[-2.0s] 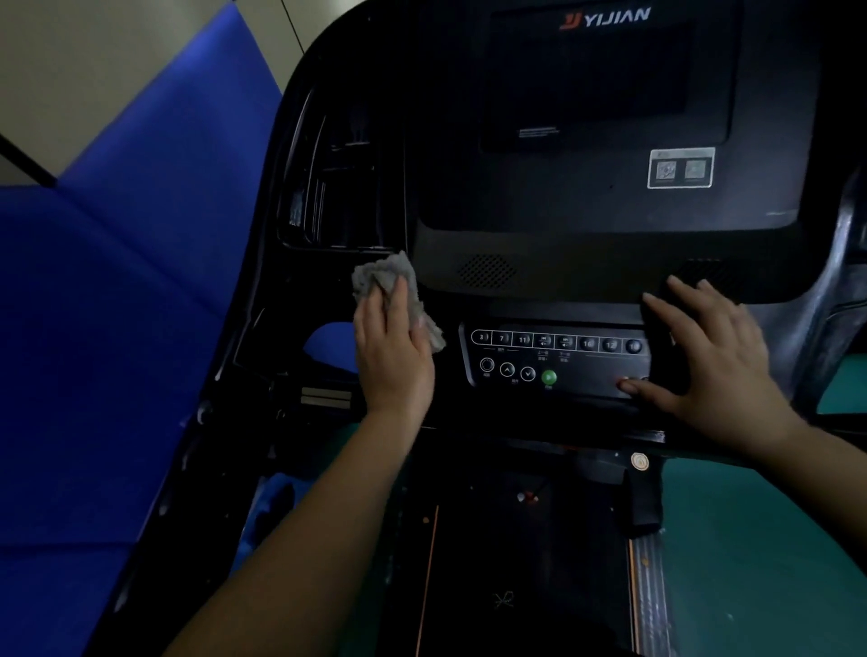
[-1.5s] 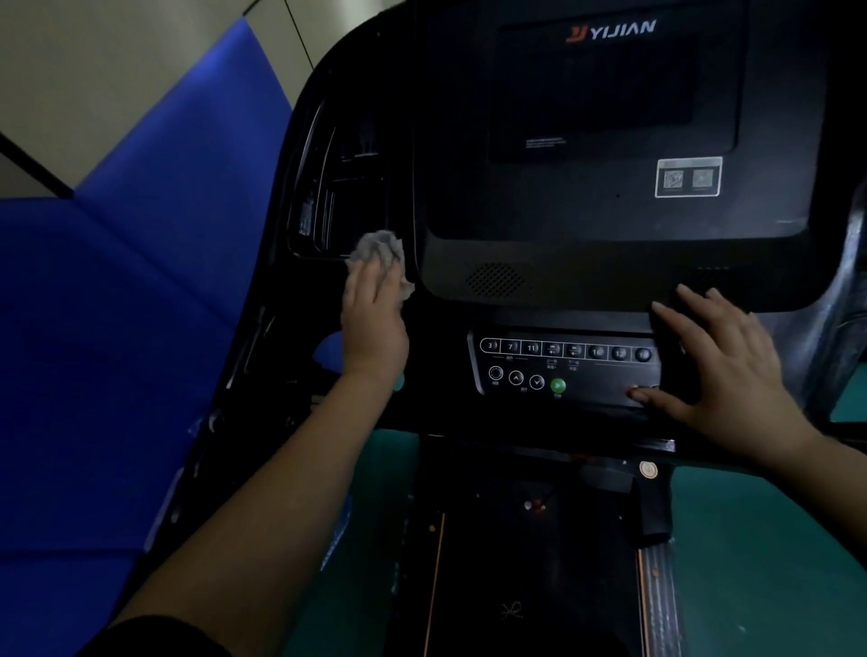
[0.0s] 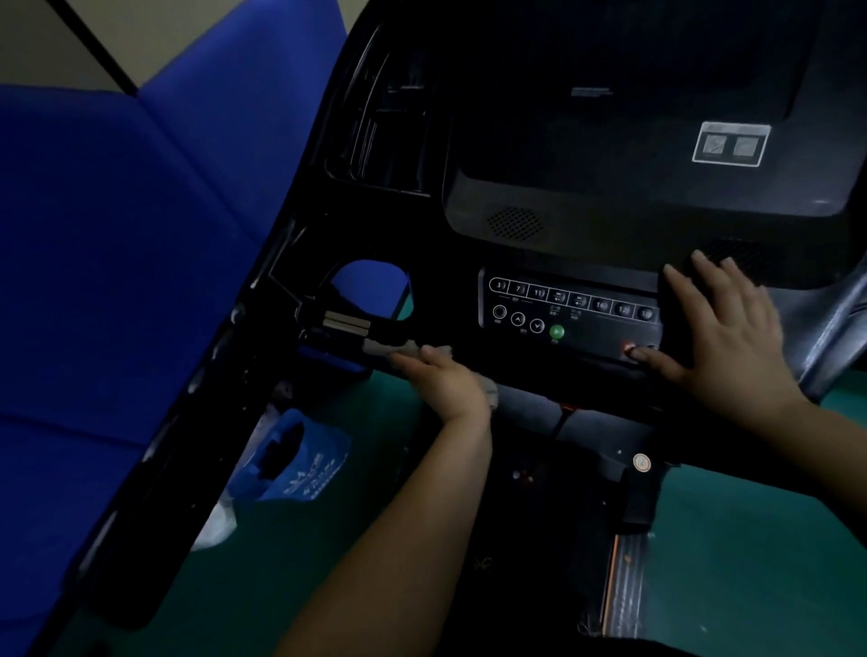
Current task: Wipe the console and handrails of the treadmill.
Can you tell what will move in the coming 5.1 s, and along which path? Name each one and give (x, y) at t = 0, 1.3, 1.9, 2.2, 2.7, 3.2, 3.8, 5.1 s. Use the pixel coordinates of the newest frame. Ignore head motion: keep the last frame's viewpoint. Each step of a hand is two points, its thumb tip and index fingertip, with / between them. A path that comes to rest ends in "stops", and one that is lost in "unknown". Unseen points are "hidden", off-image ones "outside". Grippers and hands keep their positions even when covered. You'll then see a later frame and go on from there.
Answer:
small grey cleaning cloth: (406, 352) (365, 331) (303, 308) (348, 284) (398, 306) (373, 272) (347, 228) (333, 148)
left hand: (425, 349)/(391, 354) (391, 327)/(357, 337) (319, 313)/(303, 312) (356, 306)/(359, 291) (394, 328)/(401, 304) (346, 267)/(361, 262) (366, 207)/(353, 246) (339, 168)/(307, 138)
right hand: (637, 343)/(670, 271) (599, 315)/(621, 250) (543, 273)/(554, 226) (540, 272)/(554, 226) (538, 275)/(549, 229) (535, 272)/(549, 230) (534, 266)/(551, 231) (510, 236)/(526, 214)

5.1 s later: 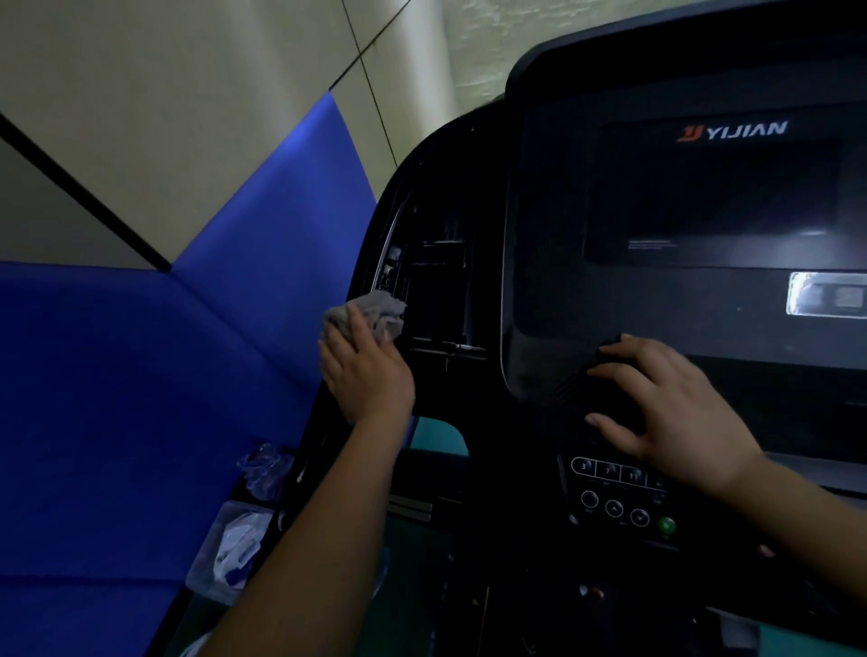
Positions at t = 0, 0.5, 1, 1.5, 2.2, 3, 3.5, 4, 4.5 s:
small grey cleaning cloth: (373, 313) (466, 140) (404, 202) (443, 202) (434, 238) (468, 337) (473, 360) (472, 355) (465, 350)
left hand: (381, 333)/(346, 306) (456, 162)/(455, 109) (396, 237)/(380, 180) (470, 236)/(456, 194) (434, 268)/(422, 217) (452, 343)/(479, 310) (476, 377)/(478, 338) (477, 360)/(459, 341) (468, 356)/(455, 327)

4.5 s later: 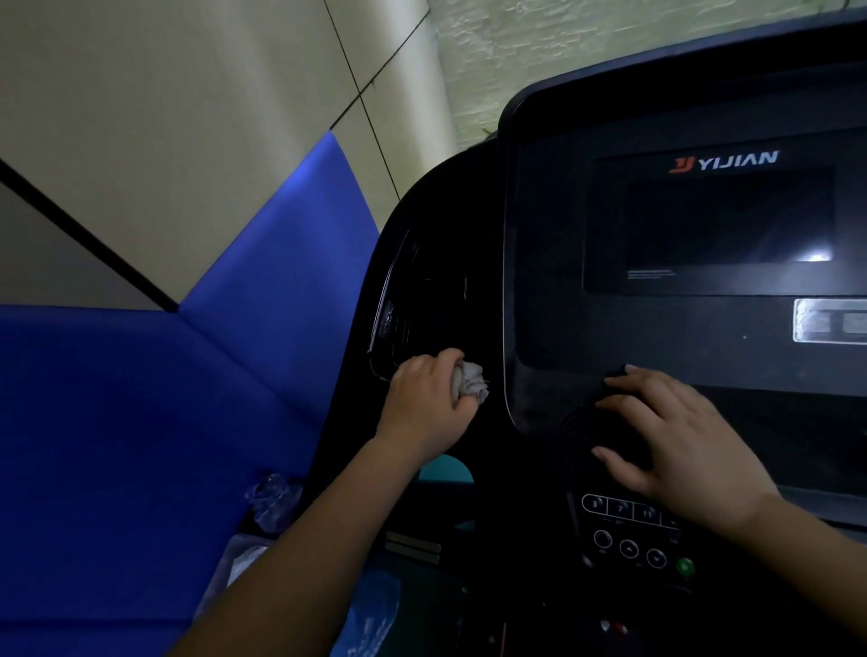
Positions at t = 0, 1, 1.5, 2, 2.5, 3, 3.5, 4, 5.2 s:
small grey cleaning cloth: (469, 382) (398, 374) (419, 373) (403, 292) (393, 328) (432, 326) (428, 282) (450, 291) (455, 307)
left hand: (472, 389)/(459, 359) (407, 395)/(392, 364) (409, 378)/(416, 360) (401, 301)/(390, 290) (378, 342)/(379, 336) (434, 338)/(434, 322) (419, 295)/(426, 280) (450, 312)/(440, 277) (445, 322)/(464, 295)

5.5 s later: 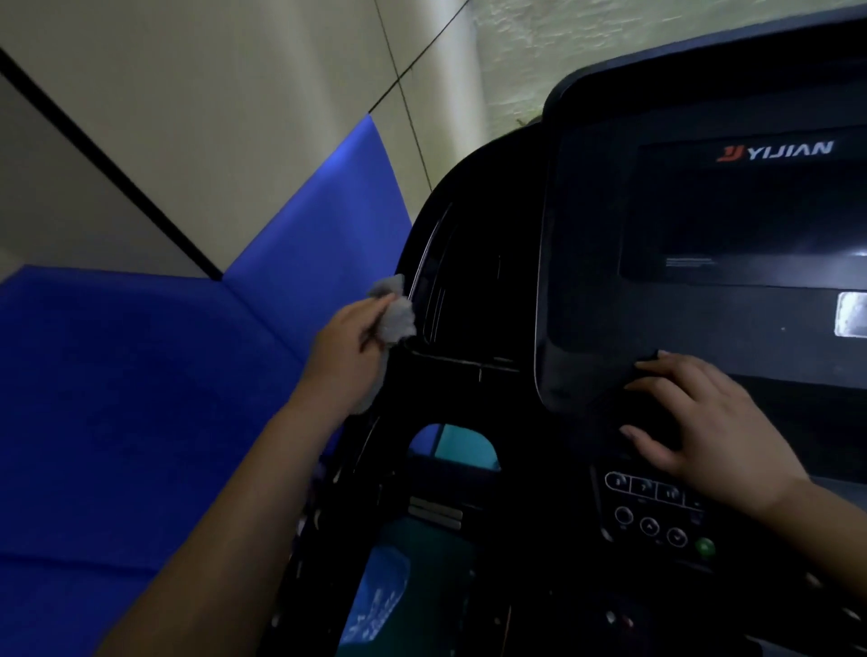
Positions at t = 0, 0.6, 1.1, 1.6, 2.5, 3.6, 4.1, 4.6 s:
small grey cleaning cloth: (393, 317) (383, 404) (315, 580) outside (360, 629) (380, 504) (402, 505) (393, 624)
left hand: (377, 329)/(395, 291) (379, 418)/(361, 379) (312, 607)/(284, 547) outside (364, 650)/(325, 595) outside stops
right hand: (626, 428)/(635, 391) (580, 459)/(575, 409) (589, 465)/(578, 410) (593, 468)/(580, 410) (506, 572)/(493, 531) (393, 516)/(392, 488) (380, 491)/(398, 498) (377, 630)/(393, 635)

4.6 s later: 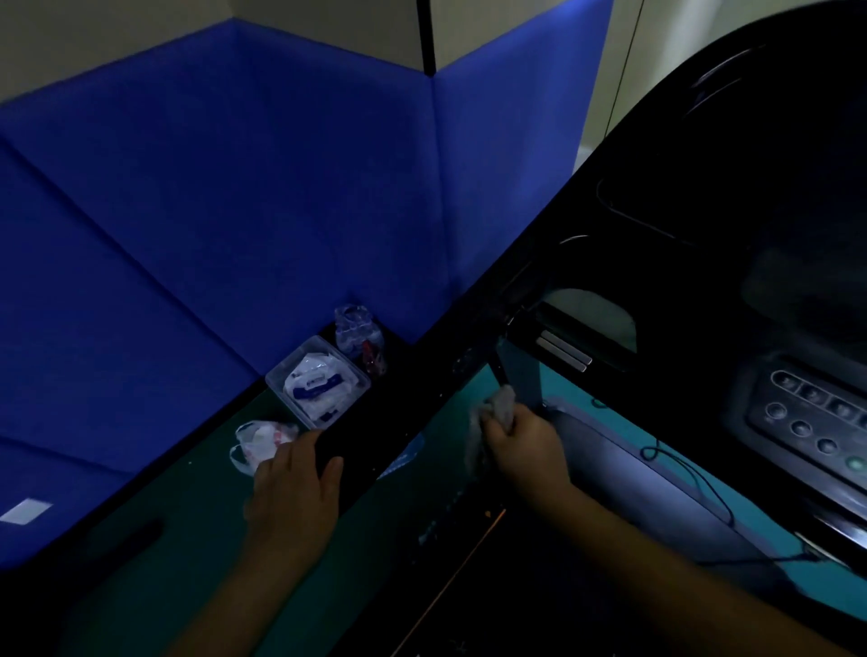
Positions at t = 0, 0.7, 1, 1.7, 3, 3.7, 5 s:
small grey cleaning cloth: (492, 417) (441, 393) (495, 336) (453, 396) (373, 476) (380, 455) (496, 372)
left hand: (331, 452)/(320, 428) (333, 454)/(318, 431) (333, 454)/(318, 431) (335, 451)/(319, 434) (319, 471)/(331, 427) (313, 490)/(340, 445) (322, 479)/(335, 420)
right hand: (481, 413)/(484, 428) (423, 421)/(420, 406) (476, 353)/(470, 355) (419, 417)/(413, 431) (340, 520)/(335, 506) (350, 498)/(353, 469) (488, 394)/(496, 371)

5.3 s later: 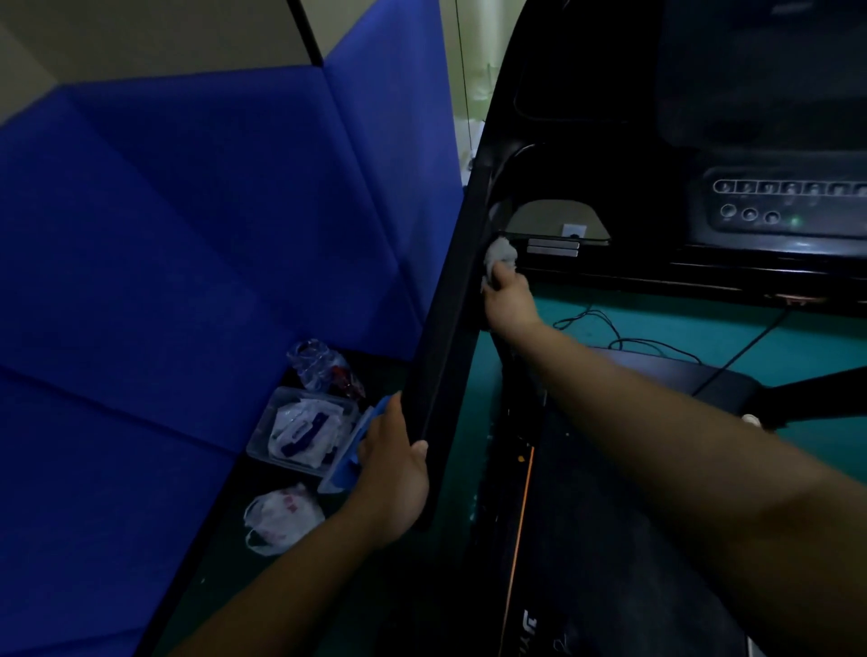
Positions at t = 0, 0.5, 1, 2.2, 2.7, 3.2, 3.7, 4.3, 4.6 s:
small grey cleaning cloth: (499, 259) (479, 382) (411, 495) (337, 486) (374, 436) (420, 374) (427, 310) (455, 268) (475, 176)
left hand: (419, 436)/(397, 387) (410, 444)/(411, 390) (391, 457)/(403, 392) (326, 457)/(352, 462) (356, 450)/(384, 428) (408, 382)/(428, 372) (417, 318)/(440, 317) (443, 281)/(459, 273) (460, 187)/(475, 182)
right hand: (486, 292)/(476, 282) (475, 414)/(473, 379) (405, 543)/(397, 503) (309, 524)/(333, 492) (431, 466)/(442, 449) (422, 395)/(435, 390) (411, 387)/(433, 382) stops

